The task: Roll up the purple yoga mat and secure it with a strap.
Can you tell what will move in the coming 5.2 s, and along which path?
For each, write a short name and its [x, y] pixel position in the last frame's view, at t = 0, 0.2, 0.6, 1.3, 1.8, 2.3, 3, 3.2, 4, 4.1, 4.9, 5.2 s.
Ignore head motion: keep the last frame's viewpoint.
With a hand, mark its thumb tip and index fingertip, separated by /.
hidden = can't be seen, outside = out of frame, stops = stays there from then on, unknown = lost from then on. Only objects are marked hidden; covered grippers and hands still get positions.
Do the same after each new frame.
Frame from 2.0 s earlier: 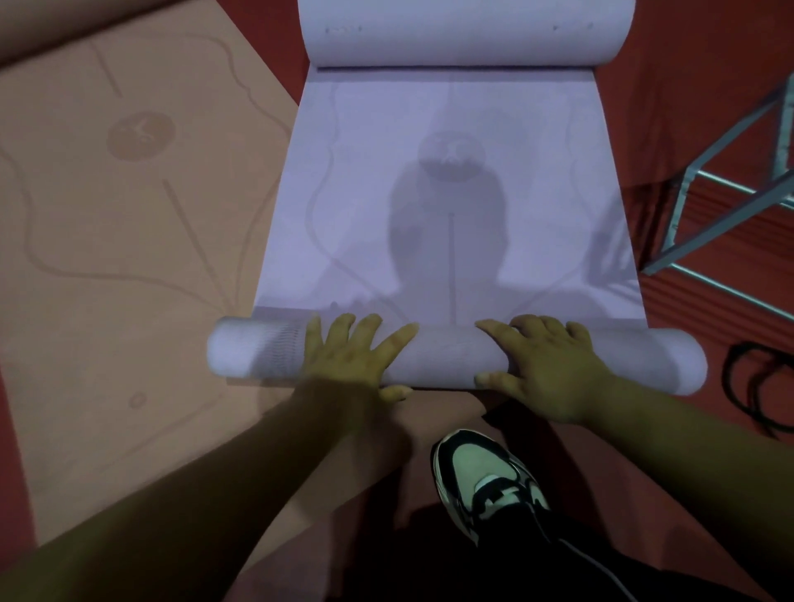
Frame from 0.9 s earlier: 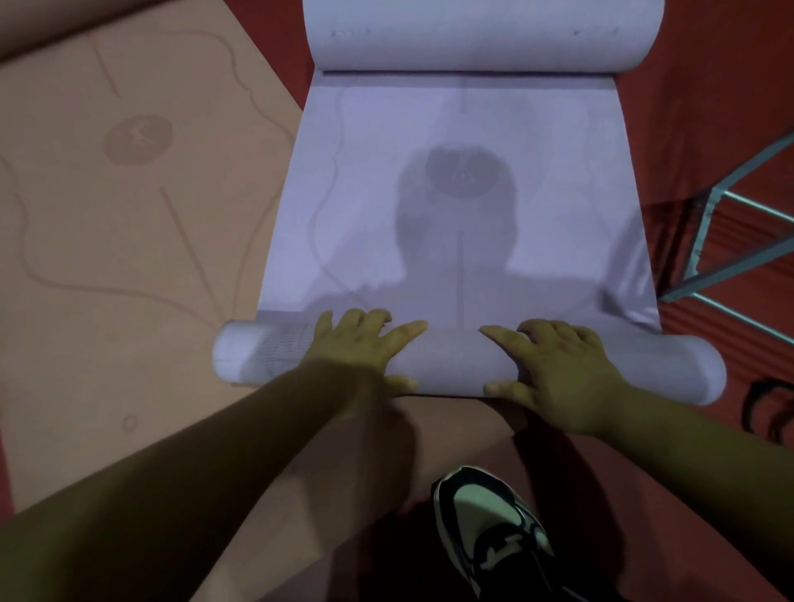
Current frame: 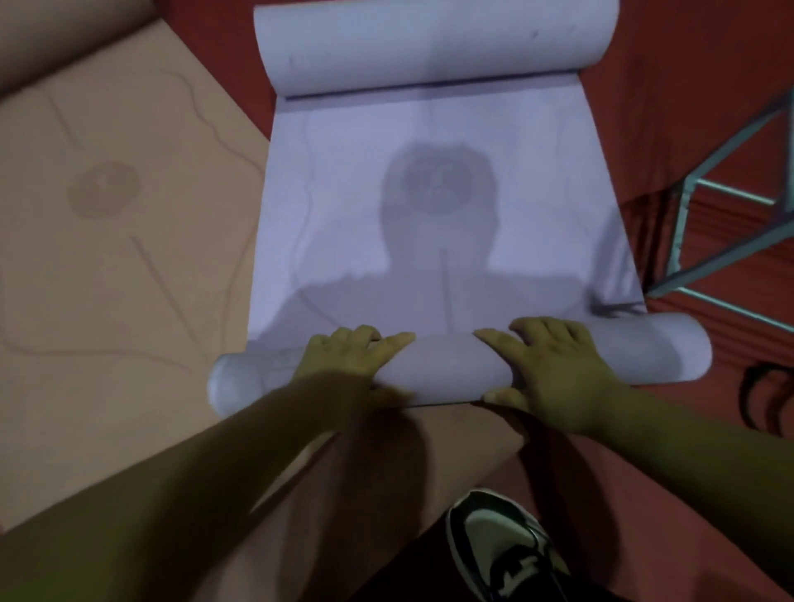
purple yoga mat: [443, 223] [447, 223] [444, 218] [445, 202] [445, 194] [442, 187] [444, 177] [444, 174] [429, 198] [425, 220] [450, 311] [452, 310]
left hand: [408, 394]/[405, 333] [409, 404]/[407, 342] [409, 378]/[406, 323] [405, 352]/[400, 291] [407, 337]/[412, 280] [407, 337]/[408, 279] [404, 316]/[408, 259] [404, 311]/[409, 253] [376, 337]/[382, 268] [371, 367]/[377, 290] [414, 489]/[412, 400] [420, 493]/[407, 417]
right hand: [485, 393]/[493, 339] [488, 384]/[481, 320] [483, 376]/[490, 319] [486, 356]/[495, 305] [499, 344]/[507, 289] [500, 323]/[504, 275] [499, 319]/[499, 263] [498, 311]/[499, 260] [482, 335]/[474, 269] [483, 362]/[474, 288] [515, 480]/[508, 407] [518, 469]/[505, 401]

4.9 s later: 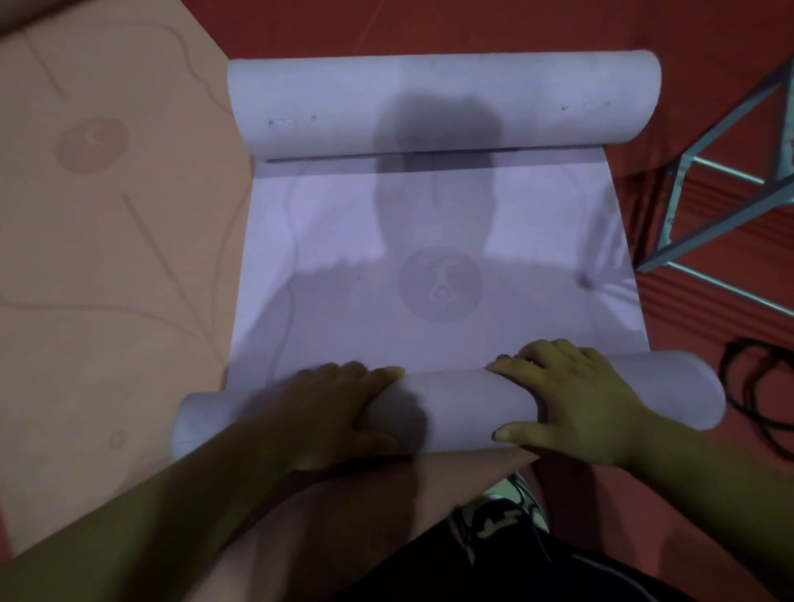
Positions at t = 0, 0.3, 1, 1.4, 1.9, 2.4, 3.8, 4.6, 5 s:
purple yoga mat: [442, 273] [444, 272] [443, 263] [442, 257] [441, 248] [440, 243] [441, 221] [442, 205] [439, 199]
left hand: [399, 442]/[400, 360] [404, 446]/[395, 377] [406, 427]/[398, 367] [407, 402]/[398, 340] [404, 389]/[394, 328] [405, 377]/[384, 330] [394, 339]/[370, 289] [395, 294]/[382, 240] [400, 293]/[384, 240]
right hand: [497, 435]/[494, 370] [501, 425]/[492, 364] [490, 407]/[488, 340] [484, 398]/[498, 346] [478, 383]/[496, 328] [478, 369]/[498, 314] [496, 313]/[511, 261] [499, 289]/[511, 244] [499, 278]/[512, 230]

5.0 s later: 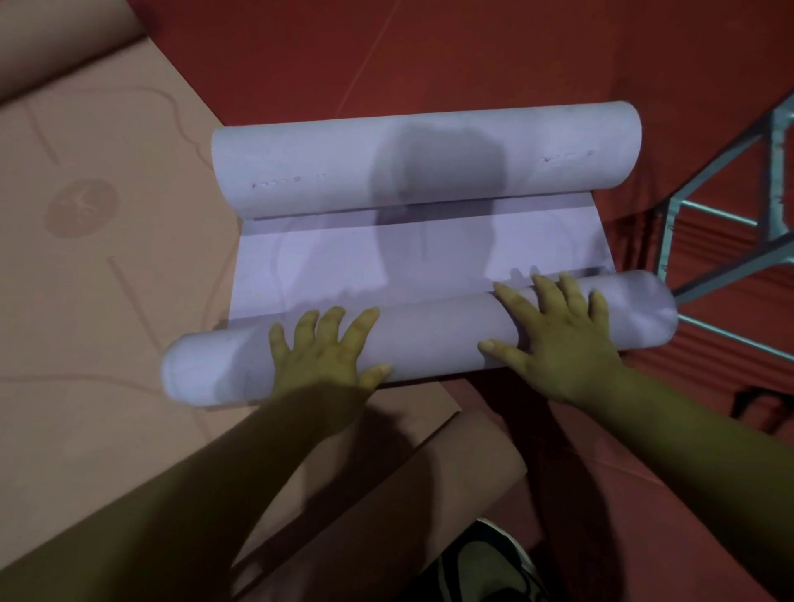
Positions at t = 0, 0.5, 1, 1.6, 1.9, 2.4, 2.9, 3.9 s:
purple yoga mat: [424, 261] [422, 252] [419, 240] [419, 229] [419, 225] [417, 256] [413, 385] [410, 352]
left hand: [387, 359]/[369, 303] [384, 379]/[372, 312] [380, 326]/[366, 264] [383, 318]/[369, 252] [387, 319]/[372, 242] [362, 347]/[355, 283] [357, 491]/[350, 406] [368, 408]/[344, 359]
right hand: [489, 343]/[501, 287] [483, 323]/[498, 267] [485, 308]/[494, 252] [480, 294]/[490, 240] [471, 294]/[481, 229] [462, 345]/[475, 276] [470, 469]/[479, 384] [454, 369]/[470, 295]

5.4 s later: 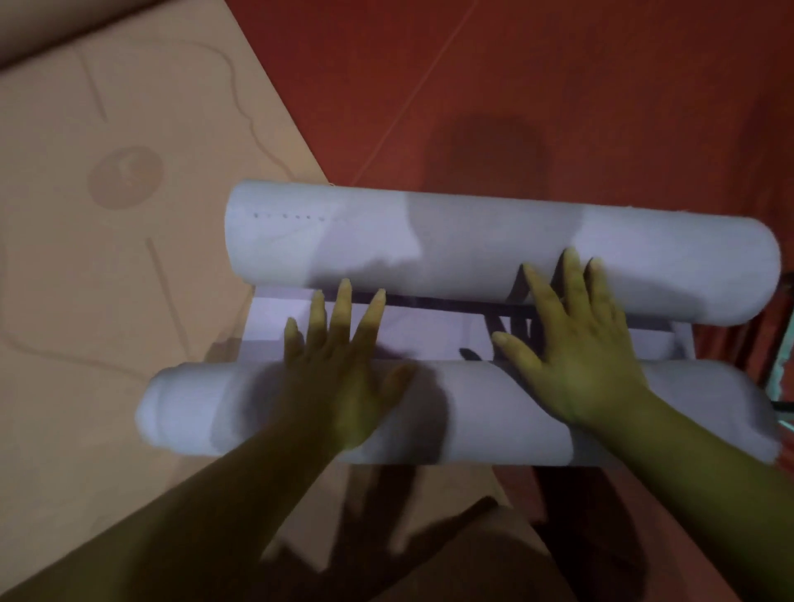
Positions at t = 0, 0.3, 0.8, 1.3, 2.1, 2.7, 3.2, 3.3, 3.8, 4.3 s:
purple yoga mat: [469, 340] [472, 333] [464, 317] [462, 302] [461, 274] [460, 255] [460, 249] [460, 251] [462, 299] [445, 385]
left hand: [410, 359]/[378, 295] [406, 340]/[376, 272] [417, 354]/[387, 295] [415, 304]/[382, 243] [421, 278]/[390, 218] [431, 286]/[406, 220] [435, 296]/[417, 211] [426, 329]/[420, 228] [411, 382]/[421, 288] [406, 489]/[411, 367]
right hand: [506, 334]/[535, 268] [501, 352]/[531, 285] [496, 319]/[525, 255] [482, 316]/[512, 255] [483, 295]/[509, 244] [475, 243]/[502, 193] [493, 341]/[490, 233] [494, 345]/[492, 239] [493, 392]/[487, 294] [465, 463]/[475, 361]

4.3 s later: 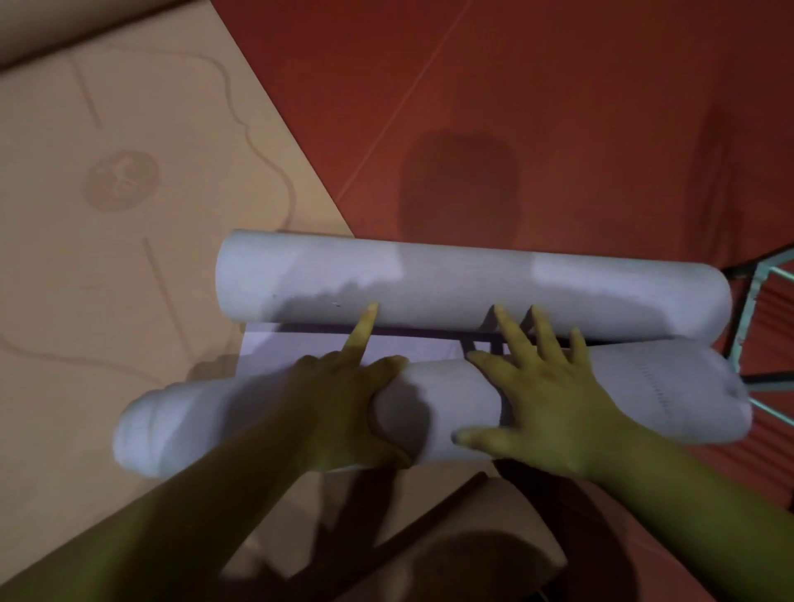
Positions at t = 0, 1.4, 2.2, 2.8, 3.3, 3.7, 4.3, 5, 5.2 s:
purple yoga mat: [442, 367] [442, 336] [442, 299] [439, 287] [439, 271] [440, 262] [441, 270] [437, 369] [431, 395]
left hand: [409, 463]/[409, 353] [425, 347]/[393, 285] [420, 316]/[395, 272] [419, 272]/[389, 215] [432, 323]/[412, 233] [428, 290]/[406, 210] [418, 351]/[415, 241] [403, 468]/[408, 351] [401, 495]/[404, 368]
right hand: [463, 436]/[468, 346] [457, 319]/[479, 263] [466, 278]/[491, 231] [472, 269]/[490, 232] [459, 250]/[484, 207] [475, 303]/[480, 230] [493, 346]/[484, 242] [493, 453]/[470, 337] [493, 485]/[464, 362]

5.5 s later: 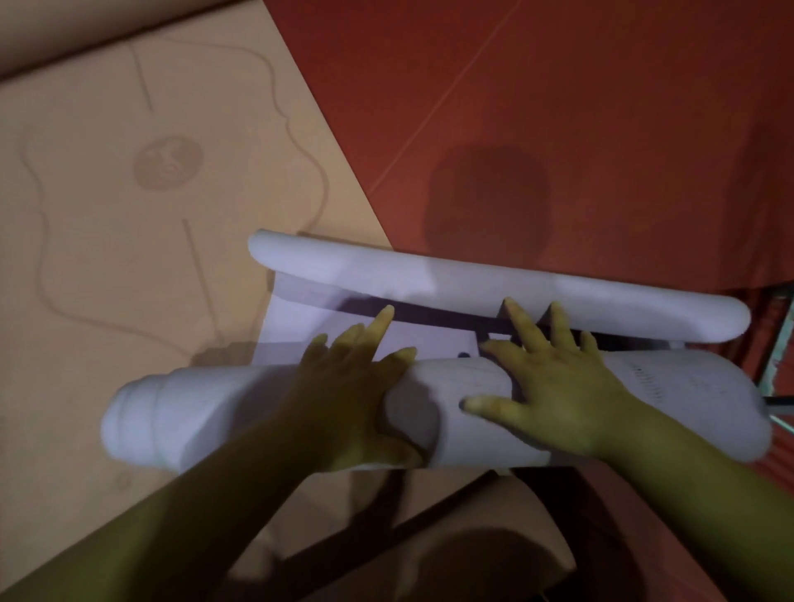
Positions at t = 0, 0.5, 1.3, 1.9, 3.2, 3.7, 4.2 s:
purple yoga mat: [444, 379] [445, 365] [446, 332] [443, 315] [445, 299] [445, 325] [434, 350]
left hand: [421, 457]/[415, 346] [423, 356]/[395, 280] [423, 313]/[402, 253] [432, 313]/[407, 260] [427, 257]/[391, 219] [444, 310]/[389, 265] [495, 367]/[479, 262]
right hand: [468, 405]/[483, 342] [472, 340]/[490, 280] [473, 300]/[496, 246] [478, 267]/[503, 231] [473, 254]/[493, 216] [498, 285]/[523, 263] [595, 353]/[667, 340]

